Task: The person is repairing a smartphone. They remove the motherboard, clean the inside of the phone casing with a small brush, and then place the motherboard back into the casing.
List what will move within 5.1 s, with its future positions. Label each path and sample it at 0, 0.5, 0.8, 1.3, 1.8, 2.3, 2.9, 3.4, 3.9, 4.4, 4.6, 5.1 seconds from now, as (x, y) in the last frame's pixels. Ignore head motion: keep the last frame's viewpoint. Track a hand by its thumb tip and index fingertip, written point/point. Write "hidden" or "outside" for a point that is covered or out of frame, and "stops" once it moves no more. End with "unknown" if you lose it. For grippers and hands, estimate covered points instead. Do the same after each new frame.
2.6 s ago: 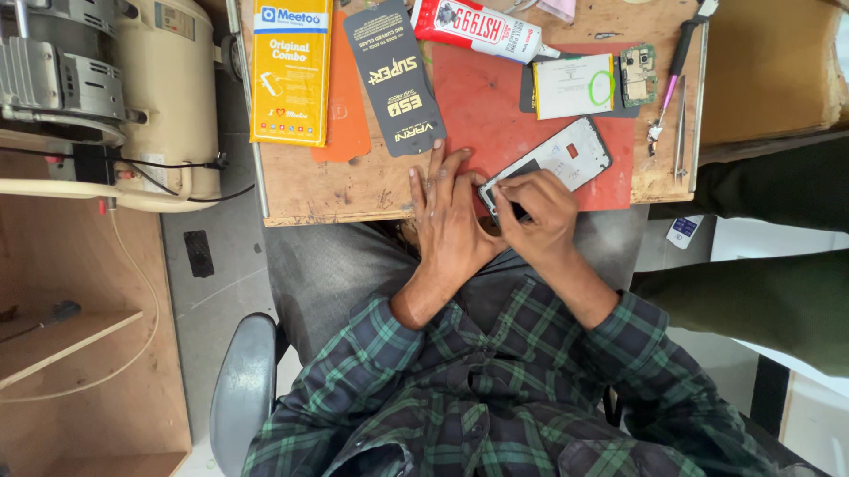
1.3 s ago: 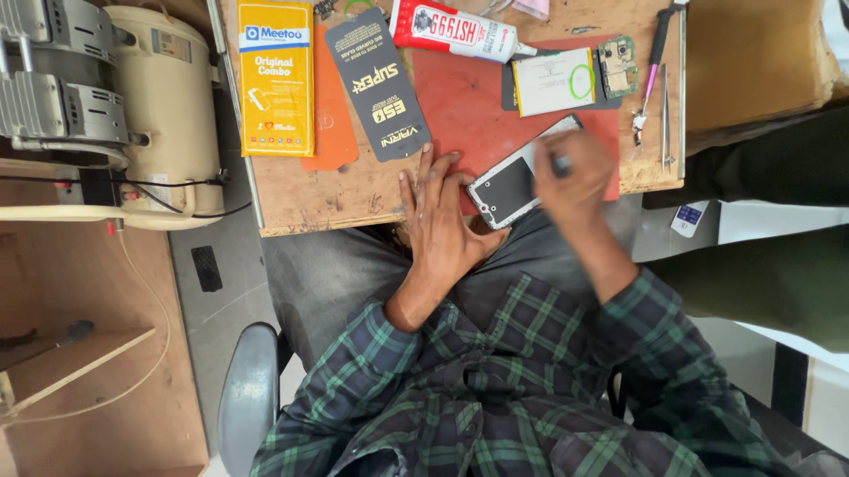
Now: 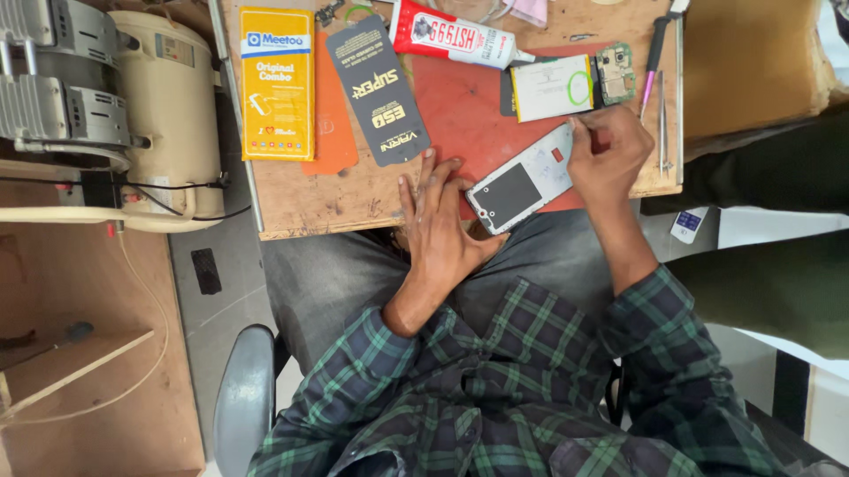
silver phone casing with black patch: (528, 178) (523, 178) (527, 176) (528, 178) (523, 179) (521, 179) (533, 178) (522, 182) (543, 256) (524, 181) stops
small thin cleaning tool: (580, 125) (576, 129) (582, 123) (584, 122) hidden hidden hidden hidden (685, 138) (571, 156) (536, 167) (512, 175)
left hand: (500, 233)/(468, 190) (499, 234)/(467, 189) (501, 229)/(468, 188) (507, 237)/(480, 183) (505, 235)/(482, 182) (505, 234)/(482, 180) (504, 232)/(481, 181) (503, 228)/(476, 176) (518, 327)/(470, 253) (500, 235)/(476, 174) (496, 237)/(463, 171) (492, 237)/(463, 180)
right hand: (570, 120)/(578, 127) (572, 119)/(583, 129) (575, 118)/(587, 122) (576, 117)/(589, 123) (531, 154)/(540, 162) (531, 154)/(539, 161) (511, 167)/(519, 171) (551, 164)/(563, 169) (682, 131)/(697, 135) (579, 147)/(581, 147) (529, 166)/(532, 160) (506, 169)/(507, 164)

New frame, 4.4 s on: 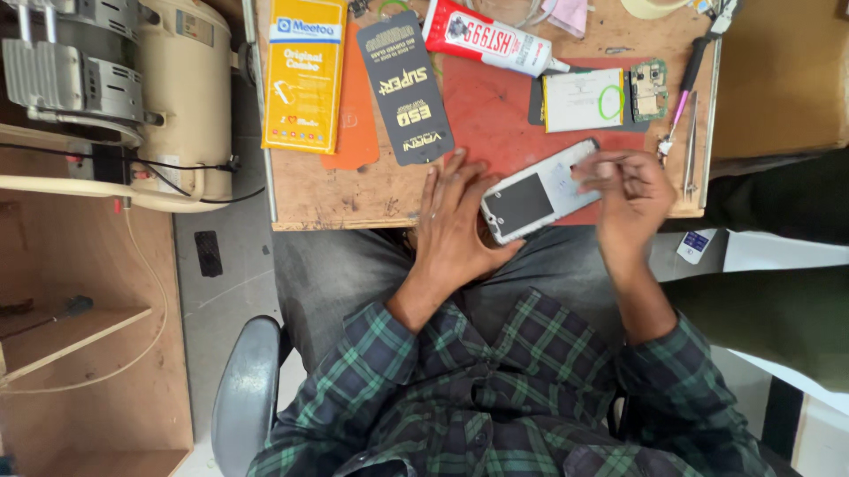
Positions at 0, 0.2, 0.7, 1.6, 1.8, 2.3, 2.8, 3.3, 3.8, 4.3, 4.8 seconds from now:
small thin cleaning tool: (593, 170) (557, 178) (531, 183) hidden hidden hidden (506, 199) (522, 191) hidden hidden hidden
right hand: (603, 161)/(604, 161) (550, 176)/(553, 170) (526, 177)/(527, 172) (531, 173)/(534, 181) (520, 181)/(525, 186) (549, 169)/(555, 172) (511, 192)/(519, 193) (528, 181)/(537, 182) (558, 174)/(554, 177) (558, 178)/(549, 176) (545, 171)/(551, 175)

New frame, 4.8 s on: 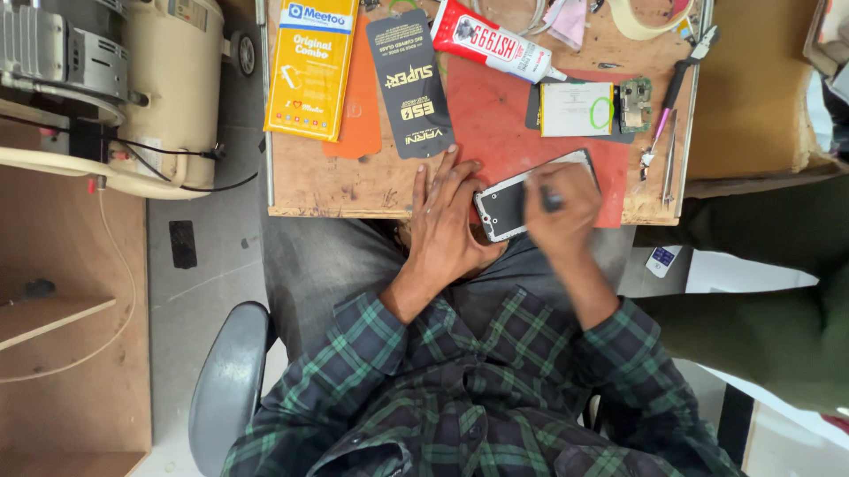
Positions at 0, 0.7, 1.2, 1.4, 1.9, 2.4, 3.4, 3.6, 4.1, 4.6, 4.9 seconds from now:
silver phone casing with black patch: (531, 196) (538, 194) (536, 202) (519, 208) (451, 180) (458, 183) (460, 187) (460, 186) (568, 343) (529, 205) (537, 199)
small thin cleaning tool: hidden (509, 193) (576, 168) (571, 181) (506, 170) (494, 161) (492, 196) (542, 209) (680, 191) (597, 186) (600, 223)
left hand: (502, 236)/(484, 187) (502, 238)/(483, 188) (503, 245)/(483, 188) (498, 242)/(479, 167) (414, 156)/(447, 104) (430, 169)/(452, 109) (437, 170)/(453, 113) (436, 177)/(449, 117) (508, 416)/(481, 304) (501, 244)/(482, 185) (490, 238)/(484, 176)
right hand: (536, 176)/(541, 180) (526, 175)/(533, 180) (573, 173)/(587, 153) (567, 178)/(577, 171) (502, 170)/(502, 166) (485, 153)/(482, 147) (499, 199)/(496, 197) (534, 209)/(531, 203) (676, 191)/(685, 188) (594, 183)/(597, 177) (605, 209)/(660, 145)

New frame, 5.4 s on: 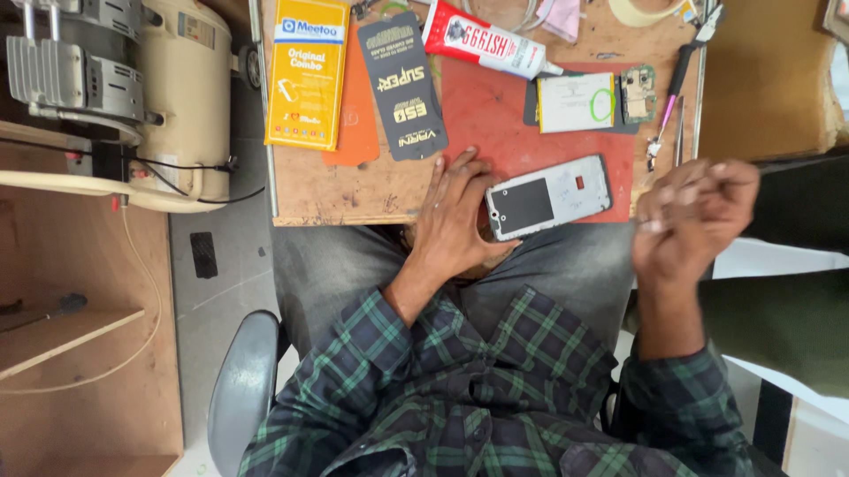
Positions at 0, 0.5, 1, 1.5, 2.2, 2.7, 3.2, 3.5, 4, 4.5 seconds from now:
small thin cleaning tool: (655, 223) (589, 176) (583, 166) (580, 170) (592, 160) (600, 153) (587, 154) (598, 148) (603, 152) (547, 180)
right hand: (678, 187)/(709, 179) (586, 168)/(592, 164) (575, 163)/(581, 160) (585, 170)/(578, 169) (564, 173)/(560, 172) (587, 151)/(598, 155) (585, 152)/(594, 158) (590, 146)/(603, 156) (597, 147)/(606, 158) (545, 170)/(551, 176)

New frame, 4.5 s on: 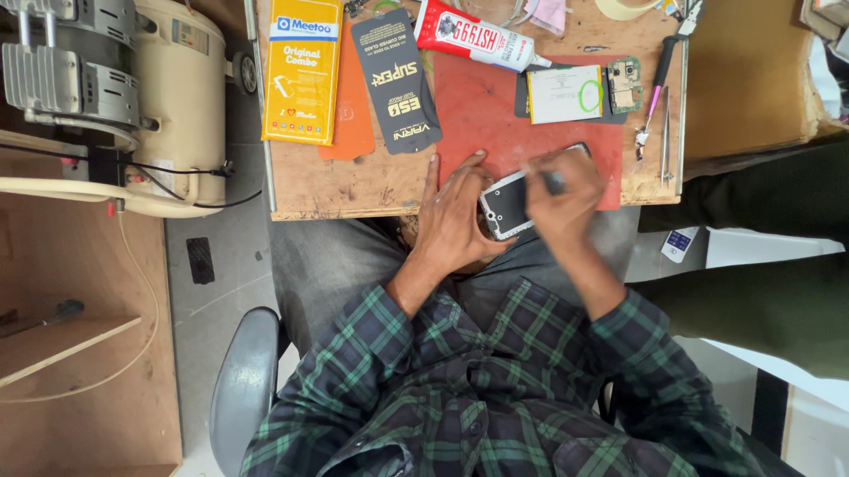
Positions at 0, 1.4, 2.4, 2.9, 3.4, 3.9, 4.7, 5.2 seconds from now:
silver phone casing with black patch: (535, 191) (541, 186) (543, 186) (652, 328) (509, 177) stops
small thin cleaning tool: (540, 172) (495, 198) (515, 194) (722, 162) (580, 175) (545, 174) (588, 157) (599, 158)
left hand: (511, 238)/(488, 182) (508, 222)/(490, 177) (510, 231)/(489, 179) (535, 374)/(514, 316) (475, 223)/(462, 152) (467, 219)/(451, 144) stops
right hand: (538, 163)/(544, 168) (496, 185)/(505, 190) (508, 196)/(513, 192) (721, 154)/(735, 169) (577, 171)/(581, 166) (543, 175)/(543, 169) (586, 136)/(586, 130) (605, 131)/(607, 125)

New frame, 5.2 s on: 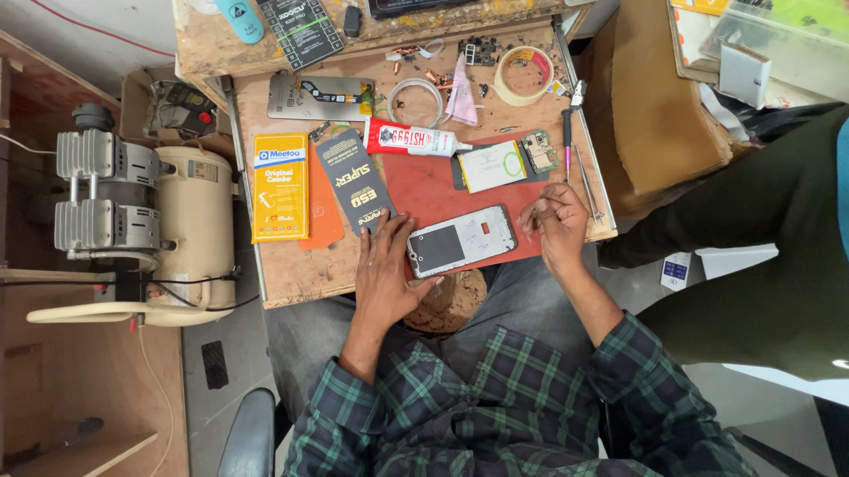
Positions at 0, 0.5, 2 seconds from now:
left hand: (439, 281)/(410, 220) (440, 283)/(414, 219) (316, 191)/(270, 165)

